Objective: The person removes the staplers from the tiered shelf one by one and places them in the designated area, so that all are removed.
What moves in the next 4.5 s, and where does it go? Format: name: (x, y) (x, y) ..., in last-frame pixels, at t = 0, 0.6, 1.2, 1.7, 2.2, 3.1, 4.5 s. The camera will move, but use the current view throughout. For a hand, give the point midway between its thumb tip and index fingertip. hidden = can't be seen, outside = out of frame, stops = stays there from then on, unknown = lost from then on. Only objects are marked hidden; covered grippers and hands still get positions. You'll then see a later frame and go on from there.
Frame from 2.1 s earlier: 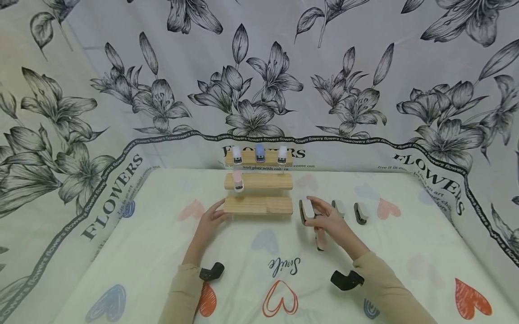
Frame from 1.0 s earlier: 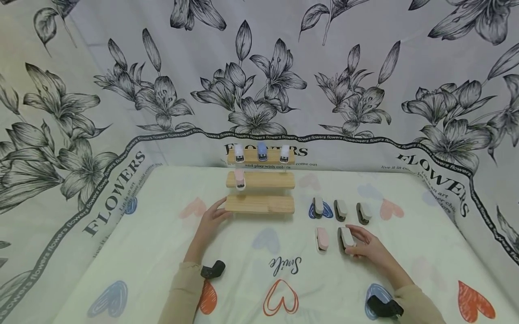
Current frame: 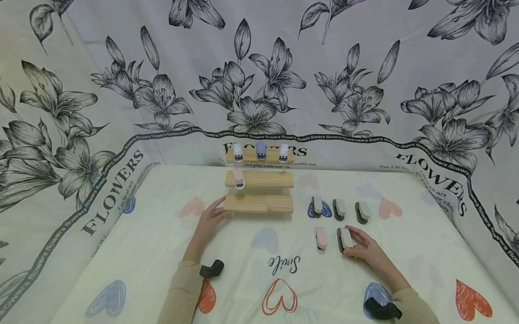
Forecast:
pink stapler: (239, 178) (239, 178) (239, 178) (239, 178) (239, 178) (239, 174) (302, 205)
right hand: (340, 239) (341, 228) (304, 203) (272, 188) (247, 178) (232, 174) (296, 203)

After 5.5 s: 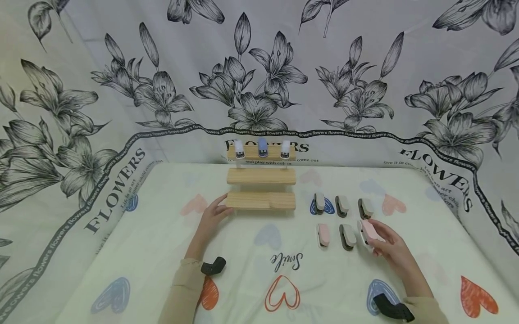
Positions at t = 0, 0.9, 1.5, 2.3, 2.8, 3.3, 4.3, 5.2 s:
right hand: (365, 231) (369, 238) (371, 237) (371, 237) (371, 236) (380, 227) (348, 162) (282, 141)

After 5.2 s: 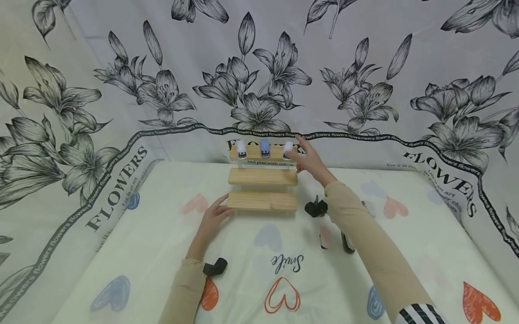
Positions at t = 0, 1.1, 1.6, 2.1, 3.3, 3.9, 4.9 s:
white stapler: (288, 149) (303, 189) (324, 245) (330, 269) (328, 276) stops
right hand: (286, 143) (294, 187) (314, 245) (321, 269) (321, 278) stops

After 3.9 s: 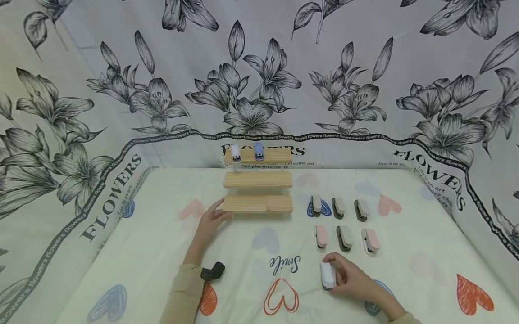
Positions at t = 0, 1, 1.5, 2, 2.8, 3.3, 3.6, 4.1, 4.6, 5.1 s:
blue stapler: (259, 151) (259, 151) (259, 151) (259, 151) (259, 151) (259, 151) (259, 151) (258, 153) (263, 154) (277, 160)
right hand: (321, 277) (319, 277) (318, 276) (317, 274) (309, 237) (296, 165) (268, 149) (246, 152) (253, 155) (269, 161)

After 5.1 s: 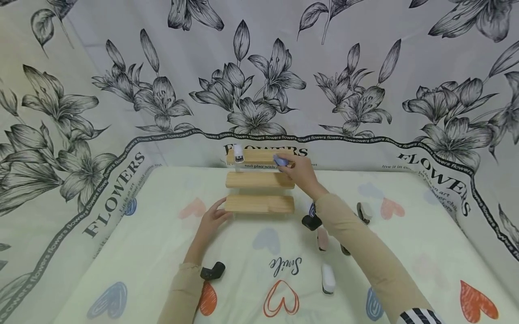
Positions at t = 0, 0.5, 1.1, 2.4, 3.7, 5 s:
blue stapler: (281, 161) (313, 188) (354, 247) (357, 278) stops
white stapler: (238, 153) (238, 153) (238, 153) (238, 153) (239, 152) (272, 176)
right hand: (272, 161) (304, 189) (346, 253) (337, 239) (233, 154) (266, 180)

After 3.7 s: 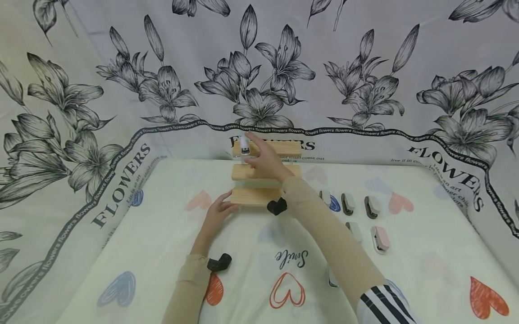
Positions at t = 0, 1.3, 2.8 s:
white stapler: (245, 145) (279, 170) (384, 263)
right hand: (239, 147) (273, 174) (383, 271)

